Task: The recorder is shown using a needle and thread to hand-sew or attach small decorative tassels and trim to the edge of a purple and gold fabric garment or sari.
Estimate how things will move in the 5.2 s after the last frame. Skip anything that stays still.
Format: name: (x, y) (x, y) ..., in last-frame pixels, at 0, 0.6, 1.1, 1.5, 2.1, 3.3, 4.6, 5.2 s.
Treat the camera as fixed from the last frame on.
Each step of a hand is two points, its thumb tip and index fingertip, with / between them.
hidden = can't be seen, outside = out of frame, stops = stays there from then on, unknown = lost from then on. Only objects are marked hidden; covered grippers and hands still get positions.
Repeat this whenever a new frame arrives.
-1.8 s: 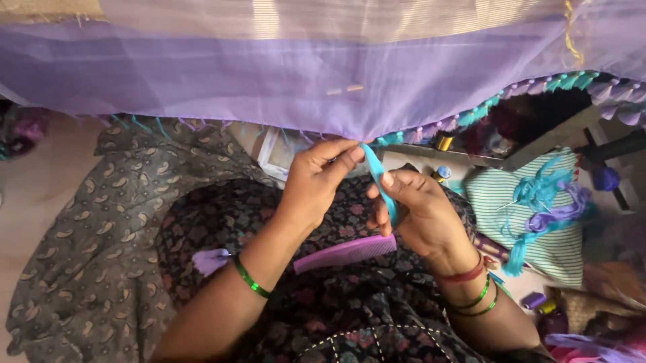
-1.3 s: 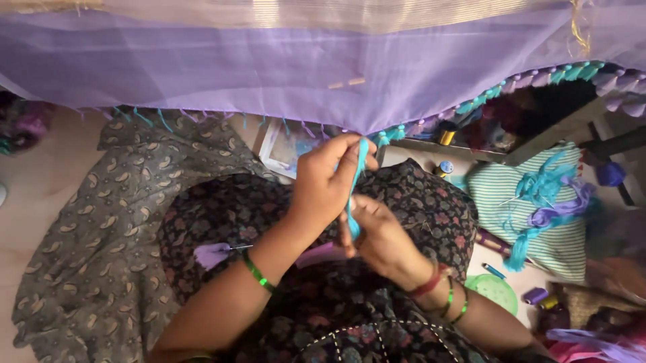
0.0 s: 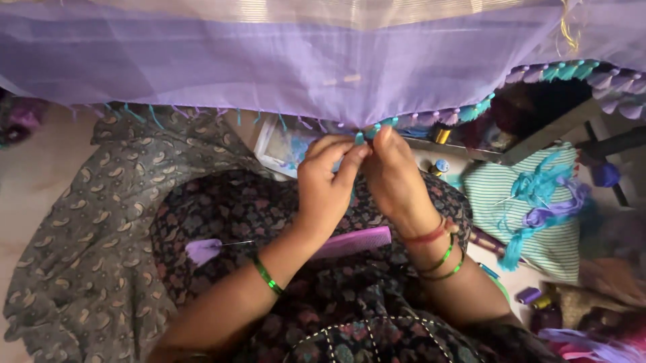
turquoise thread bundle on a needle: (353, 149) (363, 177) (367, 149) (346, 173) (358, 177) (373, 154) hidden (350, 129)
purple and gold sari: (333, 58) (349, 45) (346, 41) (337, 46) (330, 45) (321, 69) (314, 44) (327, 51)
thin gold thread strand: hidden hidden hidden (570, 1) (375, 177) (358, 193) hidden (364, 133)
left hand: (362, 149)/(359, 145) (375, 141)/(382, 136) (366, 139)/(373, 137) (360, 139)/(364, 135) (366, 137)/(377, 139) (368, 137)/(381, 139) (355, 126)/(351, 121) (356, 136)/(358, 122)
right hand: (389, 133)/(368, 138) (377, 148)/(363, 148) (611, 57)/(592, 68) (595, 15)/(603, 1) (394, 190)/(388, 185) (403, 201)/(398, 158) (354, 98)/(357, 96) (397, 140)/(377, 128)

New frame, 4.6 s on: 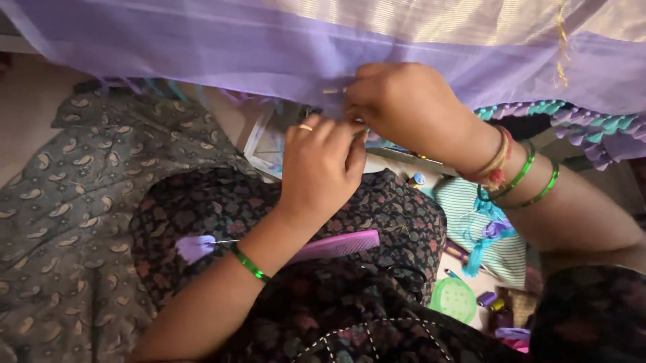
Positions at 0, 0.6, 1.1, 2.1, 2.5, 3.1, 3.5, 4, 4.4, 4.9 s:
turquoise thread bundle on a needle: hidden (354, 140) hidden hidden (350, 169) (357, 166) (351, 153) (334, 161) (362, 170) (328, 163)
purple and gold sari: (328, 52) (339, 61) (344, 55) (347, 46) (351, 56) stops
left hand: (361, 138)/(359, 132) (360, 147)/(362, 134) (357, 146)/(361, 138) (348, 138)/(353, 131) (361, 148)/(361, 140) (363, 151)/(358, 147) (365, 154)/(358, 149) (367, 154)/(366, 145) (354, 149)/(352, 144) (353, 149)/(351, 144)
right hand: (361, 110)/(364, 108) (401, 155)/(383, 141) (373, 118)/(366, 116) (361, 115)/(356, 110) (374, 139)/(375, 138) (374, 141)/(369, 140) (368, 142)/(366, 138) (387, 153)/(386, 147) (384, 145)/(381, 118) (368, 153)/(361, 137)

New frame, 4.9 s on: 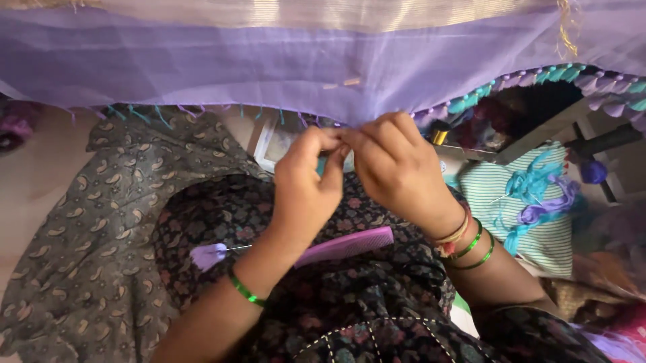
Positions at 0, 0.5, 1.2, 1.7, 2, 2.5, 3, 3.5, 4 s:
turquoise thread bundle on a needle: (322, 164) (356, 168) (352, 157) (351, 156) (357, 154) (367, 158) (349, 150) (354, 138) (357, 167)
purple and gold sari: (328, 56) (335, 60) (337, 58) (340, 57) (340, 58) (341, 59) (338, 58) stops
thin gold thread strand: hidden hidden (363, 150) (365, 151) (366, 151) (366, 151) (366, 152) (367, 152) (351, 140)
left hand: (344, 148)/(342, 144) (349, 165)/(350, 159) (360, 177)/(357, 167) (363, 185)/(359, 175) (365, 175)/(352, 169) (338, 139)/(356, 114) (342, 135)/(338, 138) (359, 150)/(358, 149) (345, 147)/(345, 144)
right hand: (358, 152)/(347, 137) (371, 134)/(371, 131) (372, 158)/(373, 152) (370, 157)/(370, 155) (383, 151)/(378, 146) (374, 153)/(376, 146) (386, 156)/(364, 149) (381, 164)/(376, 150) (366, 143)/(366, 124)

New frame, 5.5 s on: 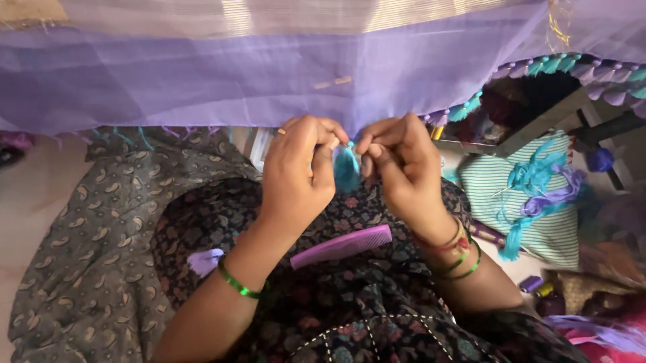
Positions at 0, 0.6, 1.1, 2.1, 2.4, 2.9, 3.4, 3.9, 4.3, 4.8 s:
turquoise thread bundle on a needle: (346, 168) (325, 147) (332, 123) (334, 111) (338, 122) (338, 136) (340, 138) (330, 157) (381, 187) (353, 166)
large scissors with black handles: hidden hidden (404, 277) (401, 184) (432, 179) (440, 138) (408, 117) (443, 194) (427, 214) (409, 237)
purple and gold sari: (323, 58) (315, 56) (318, 45) (317, 44) (325, 25) stops
thin gold thread strand: (353, 149) (332, 135) (332, 127) (331, 113) hidden hidden hidden hidden hidden hidden
left hand: (332, 138)/(328, 141) (334, 150)/(331, 149) (327, 104)/(324, 104) (319, 122)/(314, 126) (322, 95)/(321, 75) (349, 105)/(357, 108) (342, 116)/(352, 119) (330, 139)/(337, 141) (375, 161)/(388, 172) (344, 143)/(357, 145)
right hand: (372, 144)/(380, 143) (359, 201)/(353, 197) (442, 312)/(431, 284) (416, 239)/(425, 232) (450, 234)/(458, 220) (470, 191)/(481, 158) (440, 165)/(452, 126) (468, 222)/(456, 205) (389, 229)/(380, 189) (364, 178)/(344, 178)

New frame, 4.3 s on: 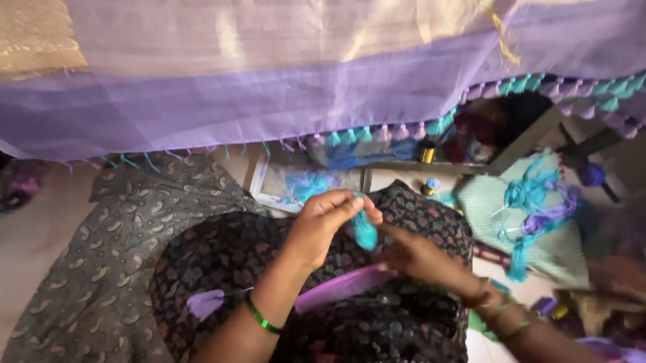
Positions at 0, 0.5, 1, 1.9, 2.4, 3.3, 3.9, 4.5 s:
turquoise thread bundle on a needle: (363, 227) (336, 207) (335, 180) (428, 195) (395, 199) (352, 227) (334, 211) (311, 191)
large scissors with black handles: (419, 246) (403, 271) (386, 296) (386, 296) (386, 296) hidden hidden hidden
purple and gold sari: (308, 71) (308, 71) (308, 71) (308, 71) (308, 71) (298, 86) (295, 96) (295, 102)
left hand: (357, 202)/(370, 211) (327, 186)/(339, 187) (318, 200)/(300, 187) (356, 232)/(349, 204) (327, 223)/(322, 224) (285, 160)/(284, 164) (303, 186)/(300, 183) (307, 194)/(304, 188)
right hand: (382, 265)/(371, 224) (351, 216)/(334, 216) (394, 158)/(401, 147) (410, 194)/(408, 189) (474, 160)/(474, 162) (363, 198)/(367, 194) (332, 180)/(315, 171) (333, 179)/(313, 170)

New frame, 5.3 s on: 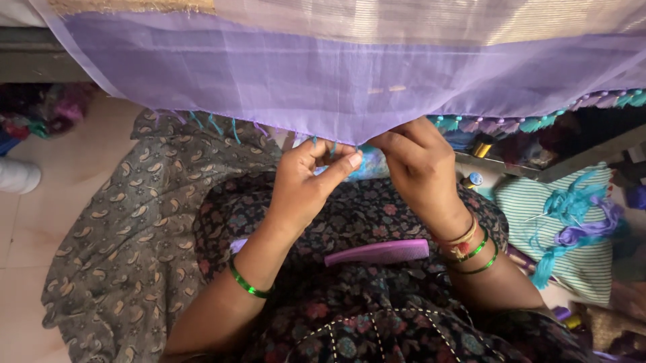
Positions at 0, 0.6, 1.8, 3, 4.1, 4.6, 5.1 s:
turquoise thread bundle on a needle: (367, 154) (367, 155) (356, 177) (346, 185) (365, 160) (356, 190) (357, 186)
left hand: (356, 161)/(353, 154) (356, 162)/(354, 157) (355, 160)/(354, 156) (362, 143)/(375, 152) (373, 117)/(387, 130) (365, 132)/(381, 152) (375, 162)/(366, 167)
right hand: (386, 145)/(372, 135) (386, 145)/(371, 137) (367, 162)/(359, 144) (384, 143)/(398, 141) (404, 125)/(417, 137) (419, 114)/(440, 115) (415, 129)/(435, 130)

